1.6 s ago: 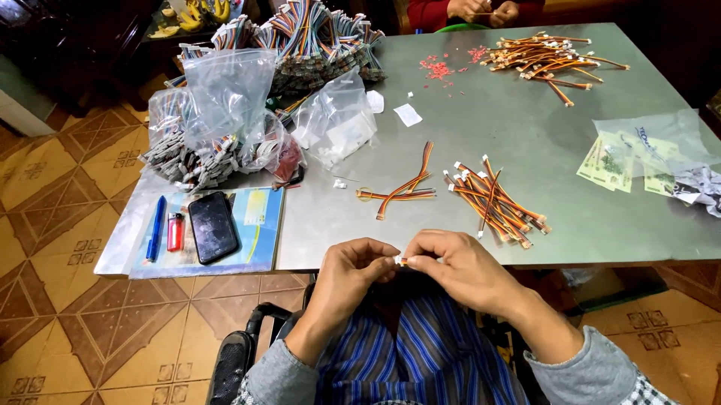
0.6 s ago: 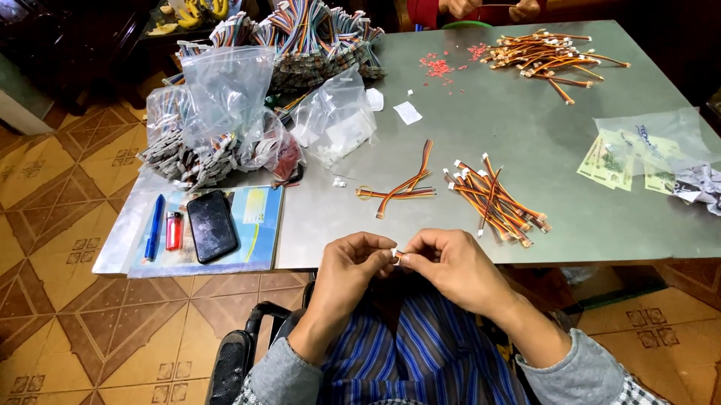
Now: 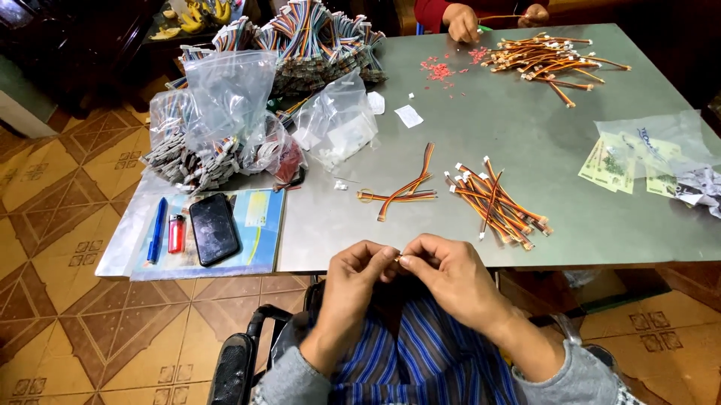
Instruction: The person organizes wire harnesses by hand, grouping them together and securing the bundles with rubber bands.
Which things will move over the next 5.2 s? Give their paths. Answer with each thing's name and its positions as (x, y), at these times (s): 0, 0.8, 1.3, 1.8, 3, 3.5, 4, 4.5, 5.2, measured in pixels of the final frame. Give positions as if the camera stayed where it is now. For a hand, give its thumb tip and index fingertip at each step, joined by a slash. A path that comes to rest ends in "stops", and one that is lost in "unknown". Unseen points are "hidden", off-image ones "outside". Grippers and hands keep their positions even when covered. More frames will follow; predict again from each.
orange, red and black wire harness: (407, 262) (405, 266) (487, 212) hidden hidden hidden hidden hidden hidden
orange, red and black wire harness: (399, 191) (399, 191) (399, 191) (395, 195) (407, 207) (425, 215) (425, 224) (427, 236) (413, 310)
left hand: (395, 250)/(397, 260) (387, 250)/(392, 264) (392, 219)/(374, 211) (371, 216)/(367, 208) (397, 253)/(399, 263) (403, 261)/(399, 272) (411, 273)/(411, 282) (411, 279)/(408, 294) (402, 261)/(396, 265)
right hand: (402, 259)/(404, 270) (400, 262)/(401, 272) (455, 209)/(453, 210) (474, 200)/(474, 189) (394, 245)/(393, 239) (404, 241)/(409, 246) (413, 231)/(418, 236) (426, 219)/(431, 226) (393, 278)/(413, 283)

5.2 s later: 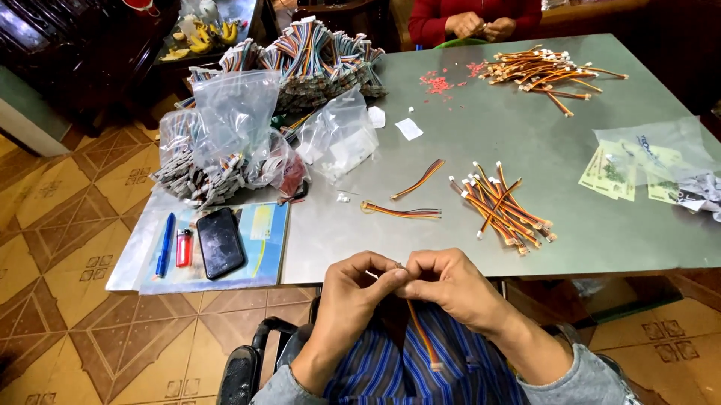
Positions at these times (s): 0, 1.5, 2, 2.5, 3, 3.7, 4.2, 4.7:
orange, red and black wire harness: (416, 321) (433, 276) (421, 278) (419, 275) (420, 280) (414, 277) stops
small white plastic connector: hidden (391, 252) (396, 263) (396, 263) (401, 270) stops
left hand: (404, 272)/(400, 277) (387, 249)/(393, 250) (393, 259)/(398, 258) (392, 258)/(398, 258) (396, 270)/(401, 260) (393, 270)/(398, 263) (392, 262)/(397, 264) (395, 262)/(402, 274)
right hand: (396, 289)/(416, 294) (412, 262)/(409, 266) (407, 270)/(411, 277) (411, 269)/(413, 275) (410, 276)/(411, 280) (410, 273)/(403, 275) (408, 268)/(399, 272) (404, 267)/(405, 278)

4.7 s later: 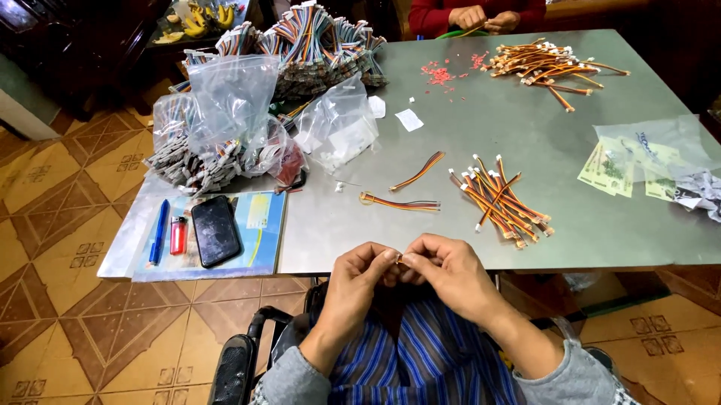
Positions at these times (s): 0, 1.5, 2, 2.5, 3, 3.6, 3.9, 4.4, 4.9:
orange, red and black wire harness: (410, 264) (489, 210) (485, 215) stops
orange, red and black wire harness: (419, 173) (407, 158) (427, 200) (421, 233) (420, 286) (419, 309) (432, 281) (445, 266) (450, 268)
small white plastic connector: (338, 189) (338, 189) (338, 189) (338, 189) (338, 189) (338, 189) (338, 189) (338, 188) (368, 224)
left hand: (395, 252)/(401, 264) (389, 182)/(392, 159) (407, 242)/(394, 215) (410, 276)/(399, 248) (396, 278)/(396, 265) (406, 257)/(401, 267) (401, 238)/(402, 243) (343, 191)/(333, 191) (370, 227)/(367, 221)
right hand: (403, 257)/(404, 268) (437, 226)/(441, 215) (403, 236)/(406, 245) (415, 230)/(418, 234) (409, 251)/(420, 261) (410, 274)/(416, 280) (405, 246)/(407, 251) (415, 240)/(416, 241) (417, 242)/(417, 245)

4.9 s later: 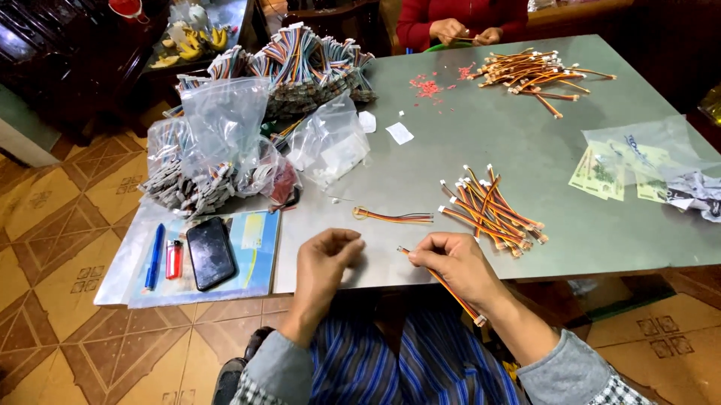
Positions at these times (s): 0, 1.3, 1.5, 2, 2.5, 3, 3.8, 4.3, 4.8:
orange, red and black wire harness: (443, 283) (440, 302) (441, 304) (446, 306) (418, 291) (407, 281) (404, 278) stops
small white plastic connector: (360, 242) (388, 273) (390, 277) (393, 280) (385, 277) stops
left hand: (363, 245)/(360, 238) (384, 270)/(389, 264) (384, 276)/(390, 263) (386, 281)/(392, 268) (384, 276)/(389, 267) stops
right hand: (410, 258)/(410, 261) (400, 277)/(400, 283) (401, 278)/(400, 285) (400, 282)/(401, 288) (401, 276)/(394, 286) (394, 275)/(390, 279) (393, 273)/(388, 273) (399, 270)/(394, 277) (392, 280)/(393, 278)

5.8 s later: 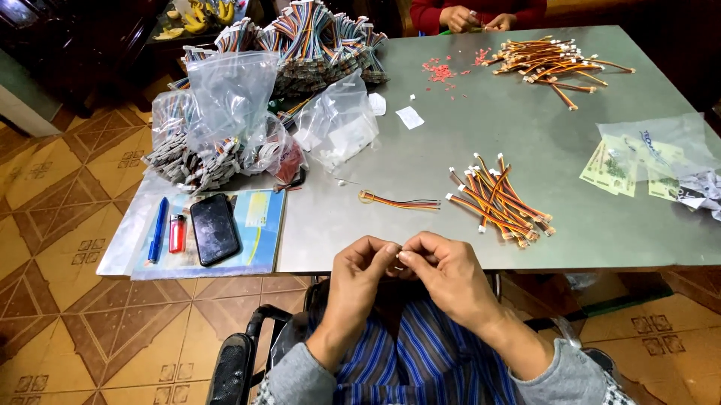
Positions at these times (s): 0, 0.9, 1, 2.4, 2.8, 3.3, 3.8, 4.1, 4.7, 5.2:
orange, red and black wire harness: (411, 263) (435, 291) (434, 290) hidden hidden hidden hidden hidden hidden hidden
orange, red and black wire harness: (400, 204) (400, 204) (400, 204) (385, 202) (399, 209) (406, 221) (416, 213) (418, 219) (411, 225) (418, 239)
left hand: (397, 247)/(402, 250) (390, 245)/(394, 258) (394, 246)/(397, 260) (358, 206)/(356, 206) (314, 192)/(316, 191) (376, 226)/(379, 201) (400, 256)/(403, 260) (404, 269)/(406, 272) (407, 270)/(408, 280) (407, 282)/(406, 294)
right hand: (402, 254)/(395, 260) (398, 258)/(403, 265) (400, 255)/(404, 262) (415, 217)/(416, 209) (408, 208)/(411, 208) (423, 218)/(421, 222) (404, 250)/(403, 250) (396, 263)/(401, 266) (398, 260)/(403, 268) (410, 246)/(416, 254)

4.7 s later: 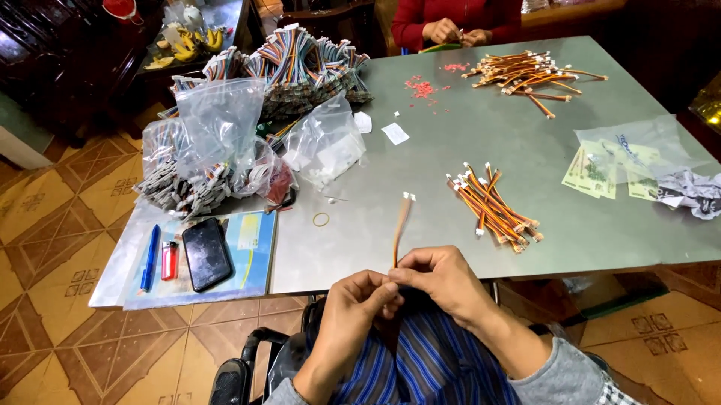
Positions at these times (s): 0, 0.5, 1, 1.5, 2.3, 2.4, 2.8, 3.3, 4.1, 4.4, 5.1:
orange, red and black wire harness: (398, 239) (406, 251) (407, 276) (406, 332) (430, 275) (434, 274) (434, 279) (433, 293) (435, 299) (436, 303) (427, 293)
small white plastic connector: (330, 200) (330, 200) (330, 200) (330, 200) (330, 200) (334, 206) (353, 230) (381, 267) (384, 274) stops
left hand: (397, 282)/(398, 292) (398, 295)/(398, 306) (404, 315)/(403, 325) (393, 276)/(391, 282) (373, 232)/(357, 220) (343, 216)/(331, 203) (334, 204)/(331, 200) (377, 260)/(385, 256) (382, 267)/(388, 266) (381, 275)/(388, 268) (384, 278)/(387, 272)
right hand: (388, 273)/(393, 281) (399, 258)/(406, 266) (404, 250)/(410, 258) (387, 290)/(398, 299) (403, 249)/(402, 251) (405, 248)/(405, 250) (407, 258)/(405, 259) (399, 274)/(400, 279) (400, 277)/(403, 286) (402, 280)/(401, 291) (403, 280)/(406, 291)

